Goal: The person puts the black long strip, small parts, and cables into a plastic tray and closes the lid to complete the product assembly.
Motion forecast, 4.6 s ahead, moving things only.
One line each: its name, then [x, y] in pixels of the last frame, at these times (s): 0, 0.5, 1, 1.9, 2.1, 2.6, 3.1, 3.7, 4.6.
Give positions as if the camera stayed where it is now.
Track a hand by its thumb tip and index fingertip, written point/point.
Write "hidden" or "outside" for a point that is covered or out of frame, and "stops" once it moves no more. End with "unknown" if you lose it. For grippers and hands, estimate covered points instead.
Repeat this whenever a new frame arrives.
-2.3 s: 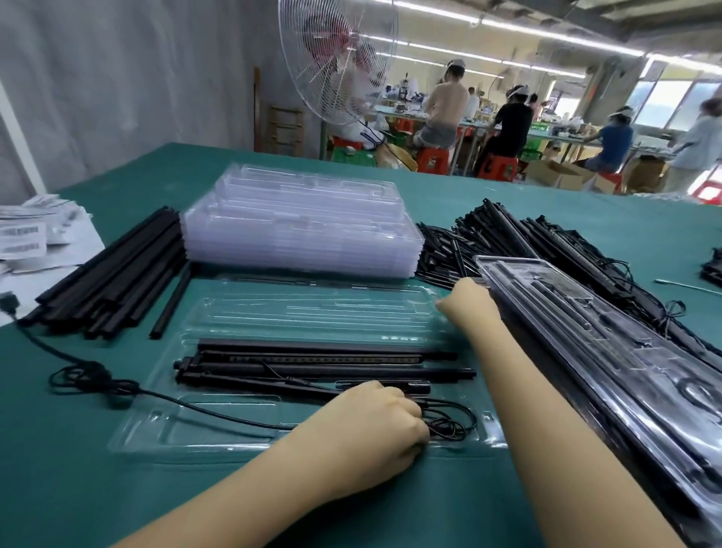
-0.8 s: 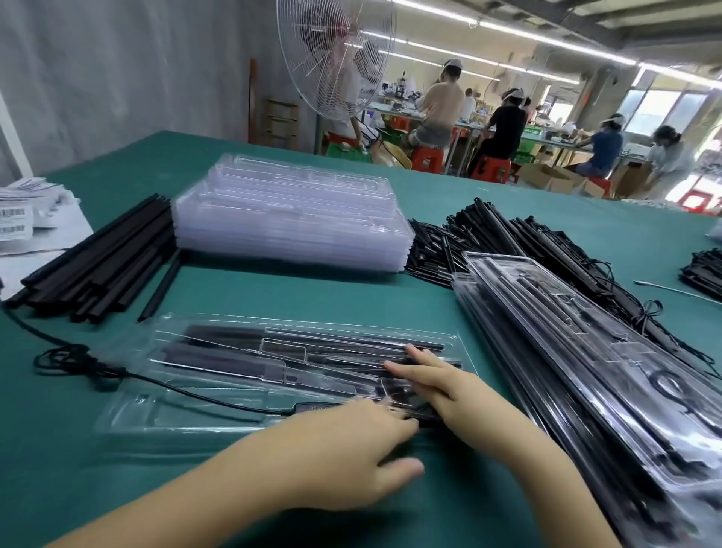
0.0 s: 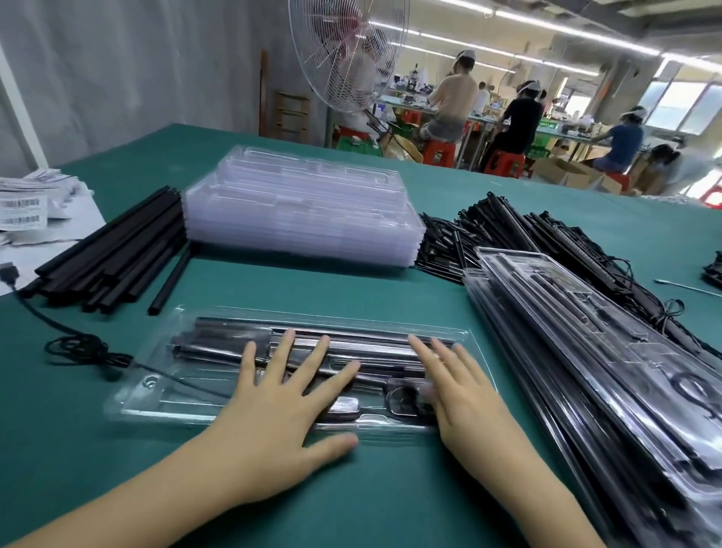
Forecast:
clear plastic clamshell tray with black strips: [302, 368] [297, 365] [285, 366] [264, 358] [265, 359] [264, 355] [264, 350] [260, 352] [264, 343]
black USB cable with inline controller: [333, 409] [330, 396] [317, 402] [290, 391] [292, 396] [293, 391] [293, 384] [293, 388] [284, 376]
left hand: [358, 439]/[366, 357] [340, 383]/[327, 374] [321, 394]/[312, 374] [296, 393]/[296, 356] [295, 396]/[296, 358] [296, 388]/[293, 361] [295, 383]/[288, 360] [300, 388]/[289, 365] [288, 381]/[290, 336]
right hand: [422, 379]/[416, 323] [479, 367]/[475, 354] [450, 384]/[465, 420] [435, 400]/[451, 423] [435, 403]/[452, 431] [448, 367]/[439, 386] [438, 379]/[435, 411] [432, 380]/[438, 398] [432, 372]/[442, 397]

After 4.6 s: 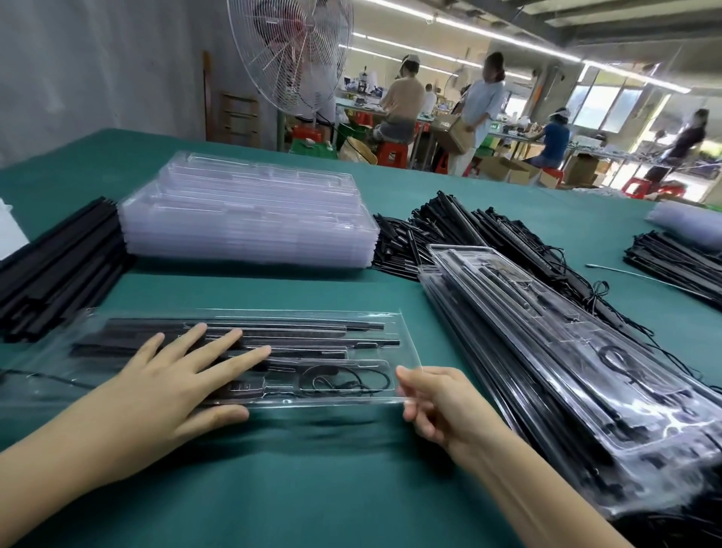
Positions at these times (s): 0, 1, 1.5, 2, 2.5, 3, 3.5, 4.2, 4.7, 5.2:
clear plastic clamshell tray with black strips: [220, 359] [208, 352] [211, 353] [205, 357] [209, 355] [203, 354] [203, 354] [200, 361] [235, 360] [243, 352]
black USB cable with inline controller: [243, 391] [224, 388] [220, 393] [219, 392] [216, 390] [217, 386] [217, 389] [224, 405] [264, 393] [268, 378]
left hand: [248, 395]/[248, 349] [310, 401]/[349, 367] [316, 390]/[353, 374] [320, 390]/[356, 372] [318, 391]/[355, 373] [320, 384]/[354, 365] [319, 387]/[352, 372] [318, 400]/[353, 381] [246, 423]/[249, 358] [253, 367]/[238, 359]
right hand: [393, 370]/[403, 393] [392, 370]/[389, 369] [398, 379]/[397, 372] [390, 377]/[394, 380] [382, 373]/[398, 395] [385, 350]/[394, 378] [400, 380]/[399, 365] [397, 372]/[398, 362] [427, 332]/[427, 320] [270, 354]/[266, 357]

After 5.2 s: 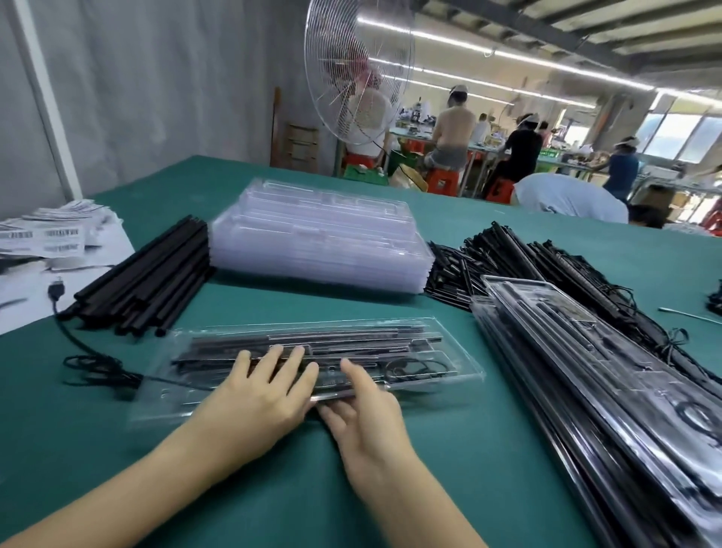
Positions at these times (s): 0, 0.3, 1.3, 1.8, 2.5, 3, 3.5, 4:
clear plastic clamshell tray with black strips: [307, 364] [326, 339] [325, 342] [326, 343] [354, 319] [358, 328] [369, 334] [365, 338]
black USB cable with inline controller: [327, 391] [211, 386] [210, 384] [161, 360] [236, 355] [343, 357] stops
left hand: [317, 379]/[300, 370] [316, 374]/[318, 357] [304, 397]/[315, 363] [327, 381]/[337, 388] [347, 327]/[348, 334] [350, 334]/[344, 339] [354, 338]/[351, 337] [350, 339]/[344, 337]
right hand: [330, 369]/[326, 371] [326, 349]/[337, 347] [339, 356]/[345, 355] [344, 333]/[349, 345] [335, 337]/[340, 340] [333, 336]/[340, 338] [341, 342]/[353, 336] [339, 346]/[347, 337]

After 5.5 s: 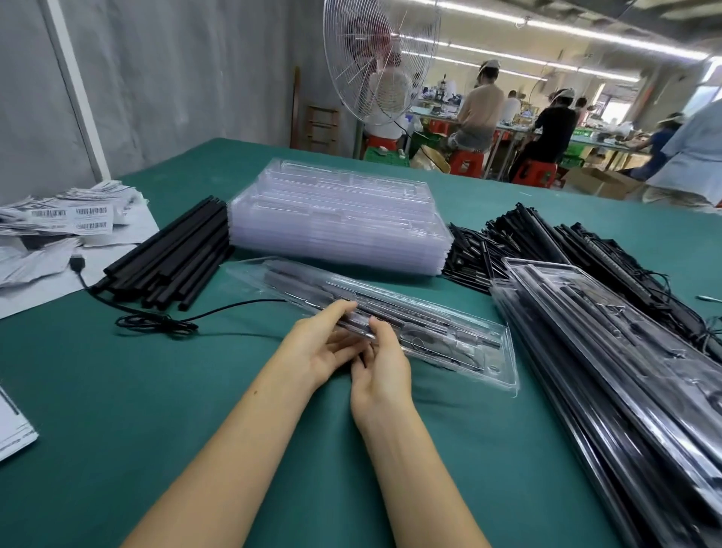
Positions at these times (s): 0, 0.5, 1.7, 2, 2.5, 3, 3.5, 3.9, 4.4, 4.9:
clear plastic clamshell tray with black strips: [378, 319] [388, 319] [368, 337] [367, 333] [347, 318] [346, 318] [344, 316] [335, 314] [335, 325] [351, 328]
black USB cable with inline controller: [354, 325] [344, 334] [335, 344] [334, 339] [325, 331] [322, 331] [319, 331] [319, 331] [318, 343] [330, 345]
left hand: [361, 309]/[353, 318] [359, 316]/[358, 312] [345, 320]/[333, 316] [340, 316]/[325, 314] [328, 305]/[310, 305] [326, 304]/[308, 303] [324, 304]/[306, 303] [323, 305]/[305, 303] [328, 322]/[311, 310] [339, 323]/[331, 316]
right hand: [361, 319]/[361, 319] [350, 324]/[352, 307] [486, 364]/[489, 374] [496, 372]/[472, 404] [474, 389]/[470, 397] [471, 367]/[460, 364] [488, 368]/[492, 372] [520, 360]/[514, 363] [367, 292]/[392, 276] [343, 305]/[356, 306]

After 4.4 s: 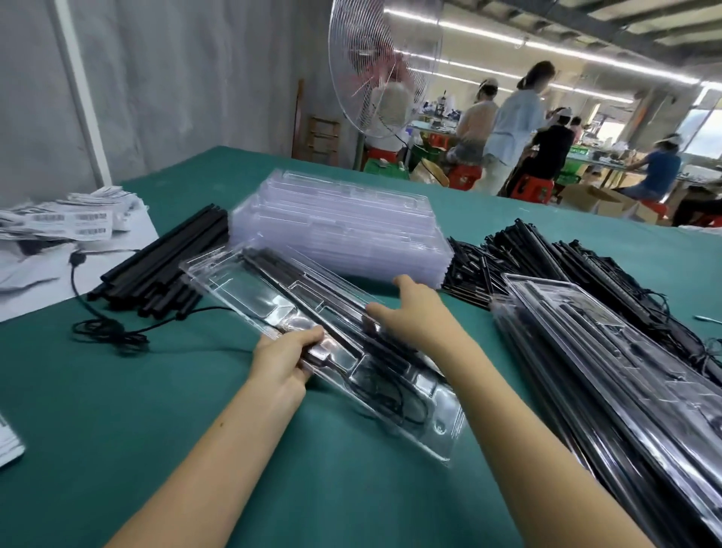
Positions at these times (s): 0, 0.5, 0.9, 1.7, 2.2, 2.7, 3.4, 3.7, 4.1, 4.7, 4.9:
clear plastic clamshell tray with black strips: [333, 337] [349, 340] [350, 339] [348, 336] [348, 338] [344, 339] [343, 330] [345, 332] [351, 338] [360, 355] [365, 355]
black USB cable with inline controller: [315, 355] [327, 356] [330, 355] [333, 358] [338, 361] [334, 362] [336, 358] [336, 360] [333, 362] [354, 372] [361, 382]
left hand: [326, 333]/[308, 320] [337, 335]/[329, 327] [341, 339]/[340, 339] [340, 340]/[339, 341] [344, 341]/[344, 342] [339, 349]/[339, 341] [338, 347]/[339, 344] [340, 341]/[336, 333] [341, 348]/[331, 338] [351, 361]/[359, 358] [357, 364]/[367, 370]
right hand: [366, 304]/[391, 288] [341, 316]/[354, 317] [347, 314]/[355, 315] [323, 263]/[355, 290] [323, 264]/[357, 285] [322, 263]/[354, 286] [327, 256]/[358, 281] [329, 255]/[359, 278] [333, 260]/[363, 284] [336, 285]/[366, 308] [328, 290]/[362, 311]

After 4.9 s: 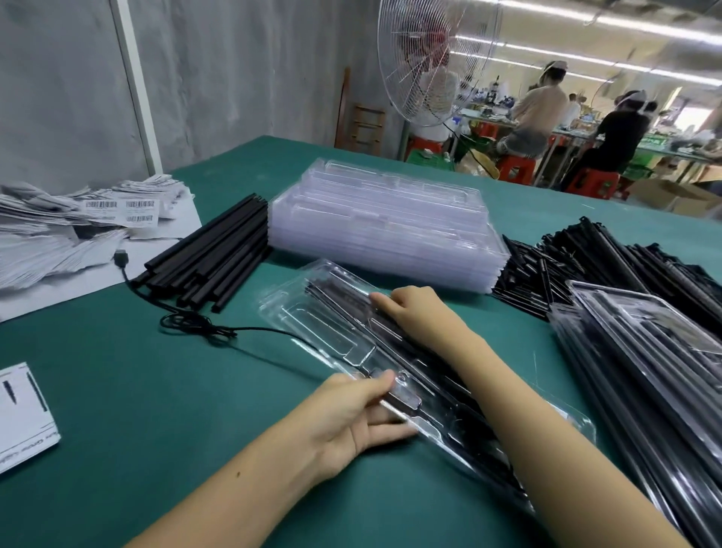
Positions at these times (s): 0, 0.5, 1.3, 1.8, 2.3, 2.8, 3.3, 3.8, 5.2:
clear plastic clamshell tray with black strips: [406, 367] [404, 385] [387, 377] [385, 365] [386, 356] [390, 355] [384, 356] stops
black USB cable with inline controller: [400, 398] [383, 418] [382, 415] [384, 399] [385, 382] [389, 384] stops
left hand: [398, 378]/[408, 385] [325, 311]/[334, 355] [295, 334]/[305, 296] [290, 334]/[286, 296] [292, 325]/[274, 289] [375, 366]/[386, 316] [382, 398]/[387, 323] [355, 324]/[374, 316] [192, 369]/[191, 333]
right hand: [369, 292]/[405, 317] [345, 308]/[370, 313] [366, 364]/[361, 325] [373, 360]/[364, 312] [463, 318]/[462, 315] [458, 363]/[455, 329] [437, 367]/[449, 340] [429, 379]/[445, 367] [439, 379]/[450, 388]

